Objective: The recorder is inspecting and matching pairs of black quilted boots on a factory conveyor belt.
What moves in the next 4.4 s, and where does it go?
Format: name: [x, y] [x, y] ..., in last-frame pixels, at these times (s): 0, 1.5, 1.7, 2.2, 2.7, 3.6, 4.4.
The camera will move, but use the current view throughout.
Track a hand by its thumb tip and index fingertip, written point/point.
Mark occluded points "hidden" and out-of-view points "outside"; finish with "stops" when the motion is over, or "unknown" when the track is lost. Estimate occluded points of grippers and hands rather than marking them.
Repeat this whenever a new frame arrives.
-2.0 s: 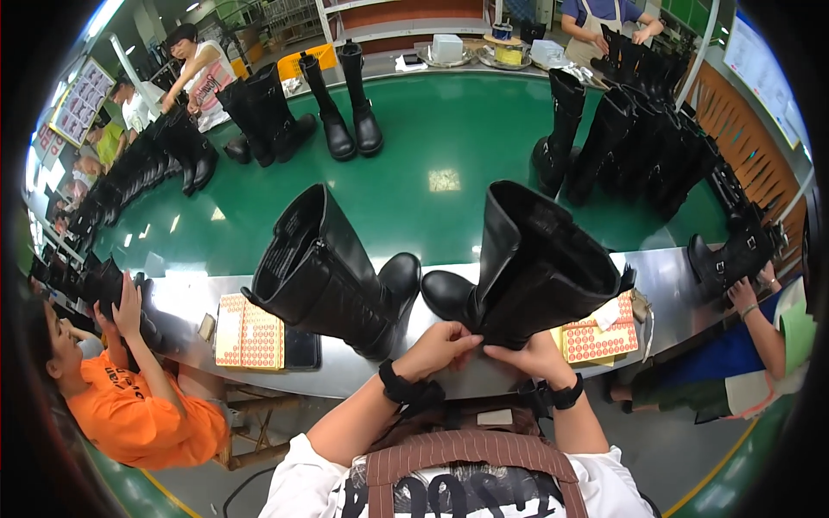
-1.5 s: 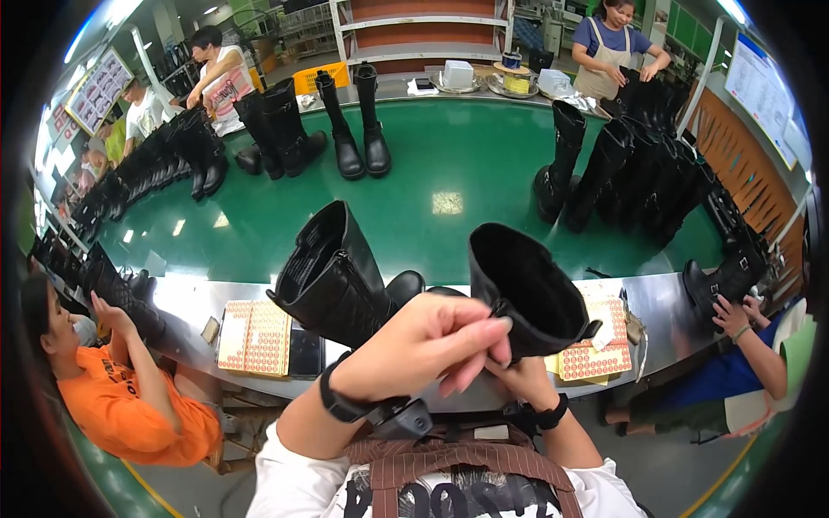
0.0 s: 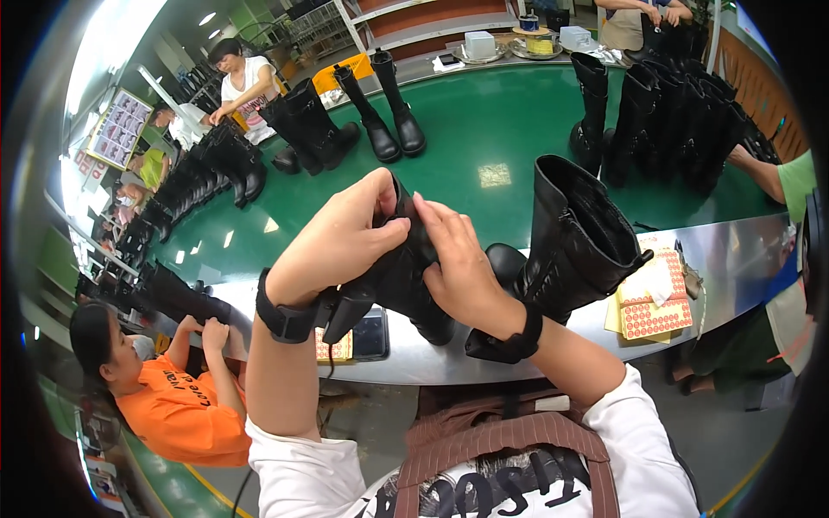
black quilted boot: [402, 265] [410, 257] [391, 247] [556, 229] [482, 193] [459, 161] [464, 164]
black quilted boot: [563, 253] [565, 229] [590, 214] [652, 186] [536, 180] [523, 146] [516, 149]
left hand: [407, 222]/[382, 213] [472, 316]/[459, 292] [476, 271]/[467, 252] [458, 219]/[490, 217] [454, 232]/[492, 226] [444, 229]/[472, 219] [444, 226]/[472, 220]
right hand: [440, 262]/[423, 195] [519, 312]/[527, 287] [521, 265]/[521, 246] [557, 231]/[536, 224] [547, 224]/[517, 225] [562, 219]/[545, 216] [559, 217]/[544, 217]

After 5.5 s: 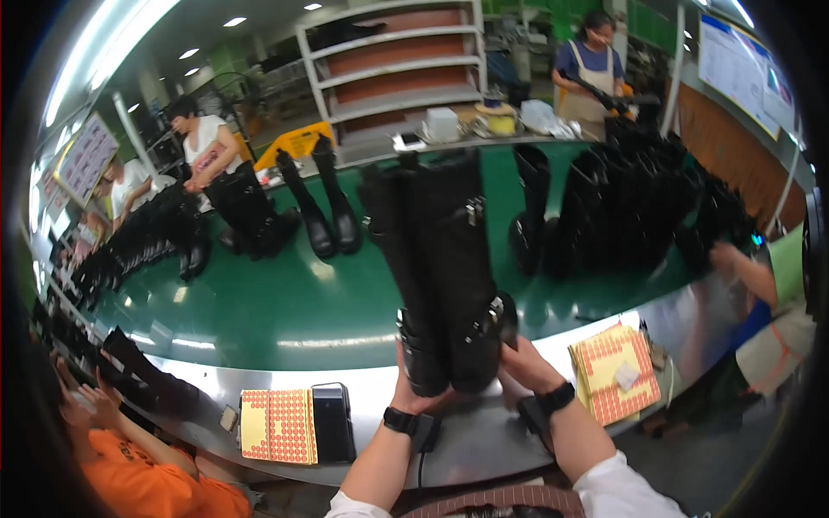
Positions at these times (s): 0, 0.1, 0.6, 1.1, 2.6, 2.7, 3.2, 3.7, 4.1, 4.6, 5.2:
black quilted boot: [404, 278] [373, 292] [332, 349] [335, 341] [380, 346] [381, 342] [384, 342] [449, 369] [426, 405] [407, 190] [403, 188]
black quilted boot: [460, 272] [434, 285] [377, 311] [402, 317] [463, 339] [465, 334] [465, 341] [538, 392] [436, 470] [381, 215] [384, 192]
small metal thread snips: hidden hidden hidden [643, 334] [566, 299] [683, 234] [630, 323] hidden hidden hidden hidden
left hand: [425, 345]/[453, 331] [435, 353]/[456, 336] [400, 369]/[436, 347] [393, 370]/[436, 356] [379, 382]/[437, 353] [402, 385]/[437, 356] [391, 377]/[431, 356] [416, 380]/[447, 368] [426, 375]/[470, 368] [441, 353]/[469, 352] [441, 371]/[461, 373]
right hand: [491, 346]/[480, 326] [478, 352]/[484, 318] [584, 323]/[586, 317] [638, 326]/[650, 326] [585, 312]/[594, 292] [684, 247]/[692, 226] [633, 334]/[634, 310] [573, 416]/[582, 331] [558, 405]/[536, 388] [378, 126]/[417, 119] [380, 165]/[393, 137]

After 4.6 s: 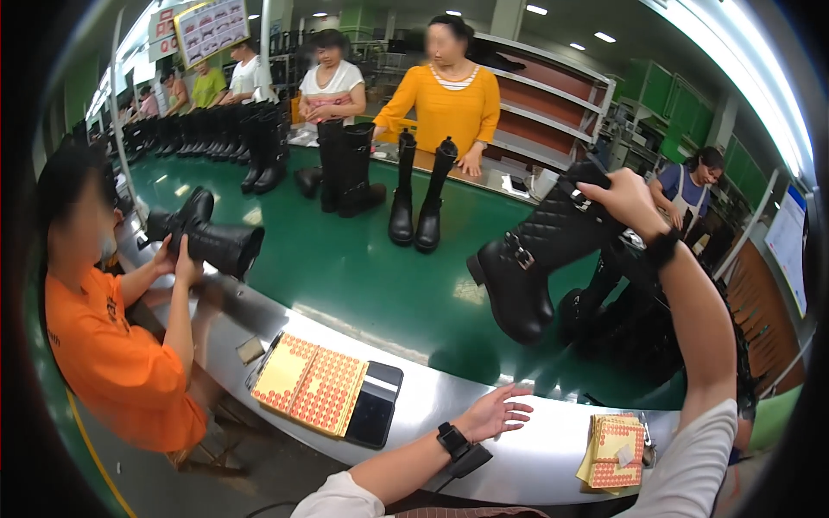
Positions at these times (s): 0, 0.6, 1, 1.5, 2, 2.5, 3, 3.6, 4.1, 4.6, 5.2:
black quilted boot: [570, 246] [531, 235] [539, 224] [527, 219] [524, 226] stops
black quilted boot: [538, 253] [511, 228] [511, 227] [501, 218] stops
black quilted boot: [593, 291] [593, 291] [593, 291] [593, 291] [593, 291] [593, 291] [595, 298] [512, 381] [469, 379] [461, 378] [541, 404]
black quilted boot: [634, 308] [634, 308] [634, 308] [634, 308] [634, 308] [634, 308] [628, 315] [620, 415] [574, 399] [606, 407] [627, 415]
left hand: [511, 385]/[531, 393] [505, 401]/[518, 408] [506, 402]/[518, 409] [506, 406]/[516, 411] [499, 399]/[510, 406] [496, 393]/[508, 401] [522, 403]/[516, 389] [515, 441]/[509, 389] [482, 437]/[483, 410] [480, 440]/[476, 418] [524, 454]/[546, 405]
right hand: [581, 187]/[602, 197] [522, 205]/[539, 186] [513, 283]/[527, 256] [485, 274]/[505, 260] [512, 340]/[516, 325] [614, 282]/[633, 247] [619, 279]/[632, 274] [624, 464]/[693, 408] [526, 445]/[542, 420] [573, 441]/[583, 428] [546, 425]/[561, 396]

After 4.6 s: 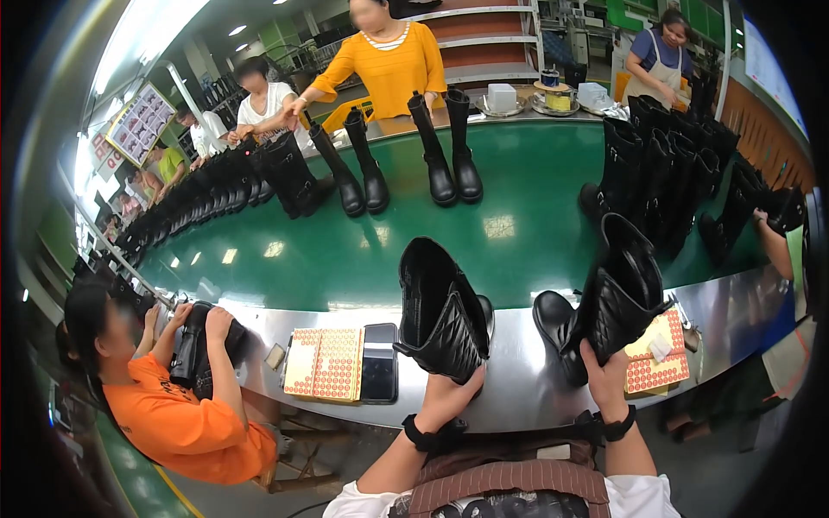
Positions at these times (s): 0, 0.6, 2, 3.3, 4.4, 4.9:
black quilted boot: [443, 313] [455, 319] [419, 336] [416, 325] [416, 325] [421, 317]
black quilted boot: [609, 300] [625, 305] [625, 305] [626, 298] [623, 303] [612, 298]
left hand: [482, 370]/[473, 348] [466, 376]/[450, 319] [473, 397]/[464, 380] [556, 368]/[552, 360] [505, 427]/[489, 421] [485, 340]/[484, 324]
right hand: [584, 347]/[594, 329] [517, 339]/[524, 303] [484, 386]/[490, 393] [573, 364]/[586, 339] [581, 376]/[585, 344] [563, 330]/[556, 316]

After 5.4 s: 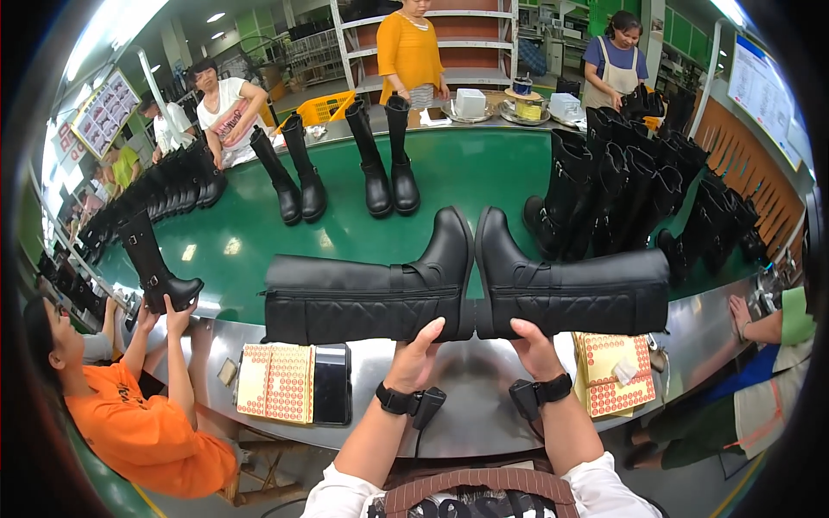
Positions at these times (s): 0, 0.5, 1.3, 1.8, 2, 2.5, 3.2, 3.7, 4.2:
black quilted boot: [376, 295] [454, 377] [421, 243] [420, 237] [425, 238] [434, 244] [521, 324] [494, 149] [465, 147]
black quilted boot: [570, 287] [517, 377] [499, 233] [496, 231] [493, 233] [495, 236] [542, 369] [466, 154] [441, 152]
left hand: [437, 324]/[439, 304] [422, 324]/[445, 311] [404, 311]/[432, 299] [399, 311]/[422, 298] [404, 311]/[424, 298] [407, 313]/[448, 303] [468, 339]/[492, 334] [426, 333]/[436, 330] [426, 336]/[434, 334]
right hand: [514, 326]/[505, 301] [523, 324]/[509, 298] [532, 305]/[510, 298] [531, 305]/[513, 296] [527, 307]/[509, 298] [524, 315]/[497, 301] [521, 401]/[501, 338] [449, 183]/[475, 167] [449, 214]/[462, 200]

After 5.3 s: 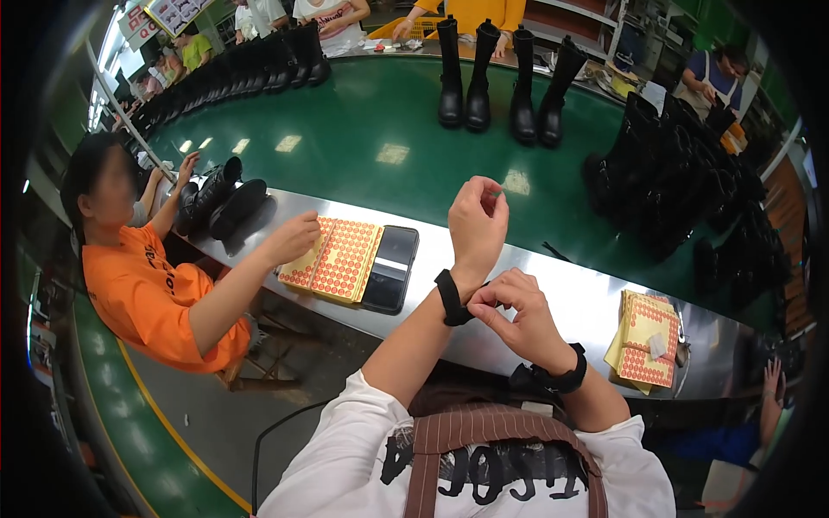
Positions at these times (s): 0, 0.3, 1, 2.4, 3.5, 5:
pair of black boots: [628, 162] [628, 162] [628, 162] [628, 162] [628, 162] [388, 108]
left hand: [503, 195]/[498, 190] [545, 205]/[541, 197] [557, 243]/[554, 235] [487, 201]/[487, 196] [499, 243]/[497, 246] [489, 246]/[491, 251]
right hand: [475, 310]/[479, 305] [523, 267]/[510, 263] [464, 331]/[459, 320] [472, 306]/[471, 287] [584, 202]/[600, 174] [372, 112]/[378, 92]

